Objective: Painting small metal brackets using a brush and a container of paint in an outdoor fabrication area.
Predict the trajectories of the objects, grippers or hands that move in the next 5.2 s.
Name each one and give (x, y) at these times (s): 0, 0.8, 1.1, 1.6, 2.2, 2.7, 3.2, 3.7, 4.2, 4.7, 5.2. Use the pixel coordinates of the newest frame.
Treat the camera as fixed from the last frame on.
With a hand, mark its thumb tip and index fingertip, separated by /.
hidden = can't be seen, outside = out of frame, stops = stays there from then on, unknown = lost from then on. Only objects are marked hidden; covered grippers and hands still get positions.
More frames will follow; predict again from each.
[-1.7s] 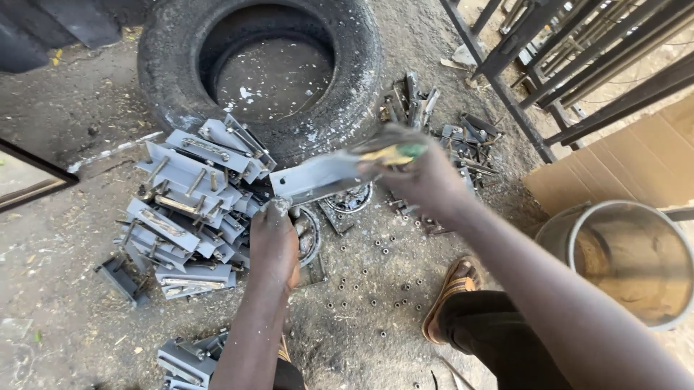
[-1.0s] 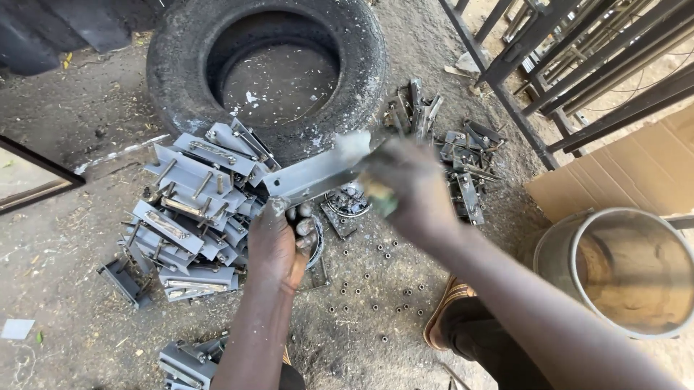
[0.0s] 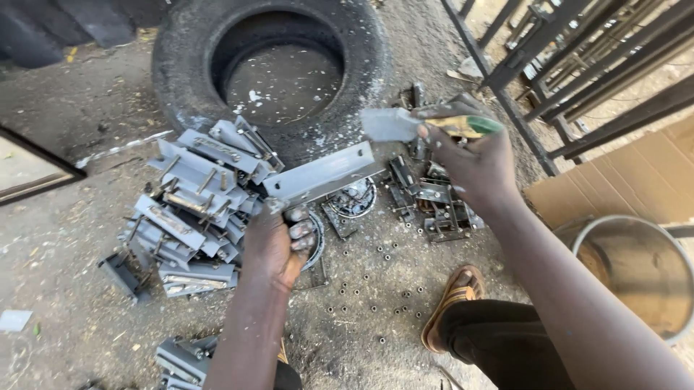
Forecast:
paintbrush with green-tipped wooden handle: (428, 126) (410, 139) (359, 165) (382, 151) (367, 170) (430, 120) (438, 121) (424, 136) (308, 219) (313, 223) (318, 227)
grey angle bracket with holes: (322, 175) (329, 179) (334, 187) (346, 178) (344, 187) (319, 164) (328, 165) (332, 164) (206, 148) (135, 173) (171, 161)
left hand: (291, 207)/(280, 211) (298, 206)/(291, 216) (319, 200)/(316, 210) (311, 191)/(315, 210) (316, 195)/(328, 201) (284, 192)/(290, 200) (291, 196)/(304, 204) (297, 191)/(310, 198) (198, 205)/(220, 204) (140, 196)/(159, 194) (159, 198)/(189, 185)
right hand: (418, 139)/(433, 127) (406, 154)/(415, 141) (373, 166)/(378, 150) (376, 174)/(384, 154) (373, 176)/(367, 158) (423, 135)/(431, 126) (436, 127)/(435, 132) (415, 152)/(412, 142) (311, 221)/(320, 208) (302, 224)/(313, 235) (319, 225)/(323, 230)

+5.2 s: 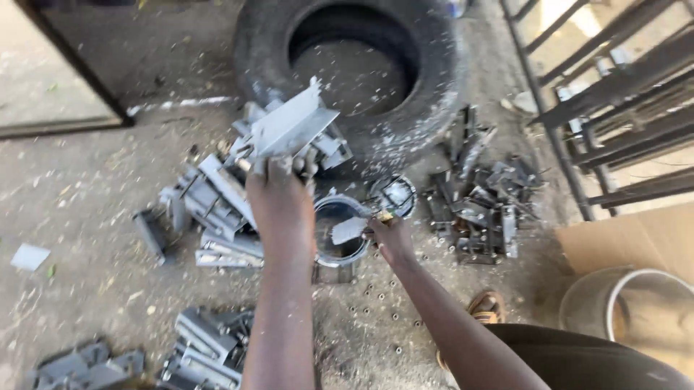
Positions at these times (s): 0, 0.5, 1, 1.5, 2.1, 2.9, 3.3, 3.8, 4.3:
paintbrush with green-tipped wooden handle: (367, 222) (510, 148) (516, 144) (553, 140) (573, 142) (517, 150) (541, 143) (500, 156) (518, 141)
grey angle bracket with holes: (293, 125) (383, 146) (436, 166) (448, 169) (448, 166) (445, 173) (437, 164) (434, 175) (421, 165)
left hand: (276, 160)/(299, 153) (357, 177)/(368, 179) (397, 199)/(396, 200) (417, 192)/(420, 203) (415, 188)/(421, 199) (409, 184)/(421, 203) (404, 176)/(409, 185) (398, 195)/(401, 203) (396, 189)/(379, 192)
right hand: (368, 220)/(370, 226) (529, 153)/(517, 151) (521, 143)/(514, 148) (563, 136)/(551, 138) (578, 137)/(570, 144) (519, 147)/(510, 150) (544, 138)/(531, 144) (507, 171)/(491, 158) (526, 148)/(512, 139)

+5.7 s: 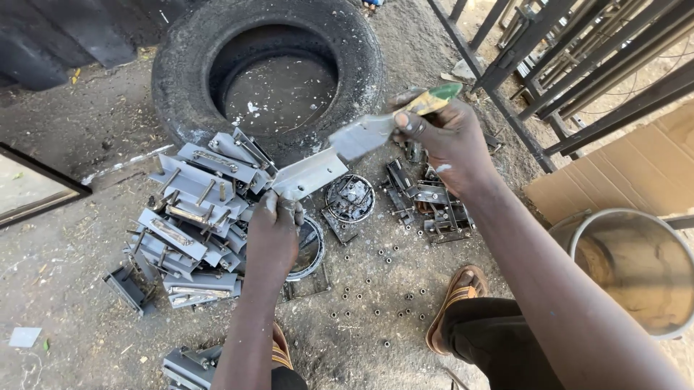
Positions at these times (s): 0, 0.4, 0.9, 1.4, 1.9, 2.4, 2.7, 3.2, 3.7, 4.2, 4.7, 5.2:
paintbrush with green-tipped wooden handle: (395, 119) (346, 149) (394, 146) (398, 112) (407, 128) (436, 132) (354, 188) (345, 206) (362, 218) (371, 217) (383, 205) (360, 228)
grey angle bracket with holes: (309, 174) (321, 183) (287, 171) (332, 192) (337, 195) (292, 169) (301, 196) (322, 193) (339, 180) (348, 178) (345, 168) (314, 213)
left hand: (282, 204)/(283, 192) (280, 216)/(302, 213) (250, 205)/(267, 208) (283, 224)/(284, 199) (283, 230)/(290, 207) (242, 194)/(269, 203) (278, 217)/(298, 225) (312, 215)/(328, 221) (326, 213)/(330, 206) (343, 215)/(350, 215) (293, 219)/(295, 218) (250, 193)/(258, 197)
right hand: (401, 118)/(398, 106) (351, 158)/(348, 146) (398, 159)/(391, 146) (418, 95)/(413, 100) (417, 119)/(415, 120) (437, 123)/(439, 123) (358, 195)/(349, 181) (351, 213)/(349, 208) (341, 209)/(341, 215) (340, 207)/(345, 210) (360, 203)/(365, 201) (351, 244)/(351, 248)

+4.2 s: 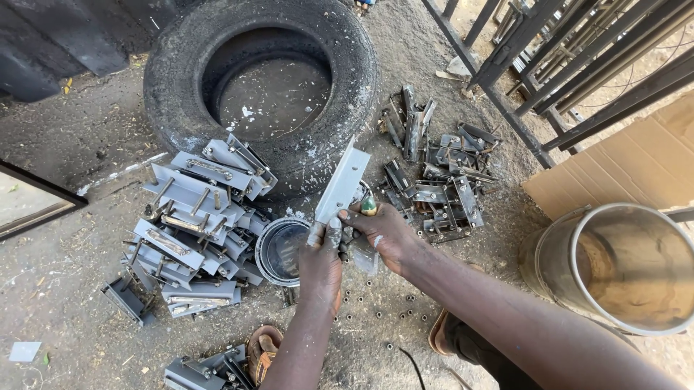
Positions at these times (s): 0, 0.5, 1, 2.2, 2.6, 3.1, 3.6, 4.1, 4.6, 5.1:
paintbrush with green-tipped wooden handle: (367, 222) (378, 210) (356, 235) (380, 241) (419, 236) (428, 237) (416, 241) (410, 224) (380, 246) (347, 255)
grey angle bracket with holes: (342, 184) (339, 174) (308, 221) (338, 207) (383, 185) (397, 199) (379, 206) (369, 191) (344, 208) (309, 217)
dark metal strip with two bolts: (290, 299) (290, 299) (290, 299) (290, 299) (290, 299) (290, 299) (309, 287) (325, 287) (369, 328) (369, 328)
left hand: (338, 222)/(345, 222) (287, 228)/(290, 226) (241, 204)/(251, 207) (299, 263)/(304, 279) (300, 323)/(299, 327) (299, 312)/(298, 298) (304, 307)/(308, 295) (323, 279)/(320, 276) (343, 266)/(346, 262) (318, 271)/(305, 267)
right hand: (335, 214)/(341, 216) (354, 210)/(360, 207) (347, 252)/(347, 256) (361, 238)/(359, 230) (416, 234)/(405, 226) (417, 234)/(414, 236) (399, 245)/(397, 244) (388, 236)/(388, 229) (354, 242)/(351, 246) (319, 252)/(319, 251)

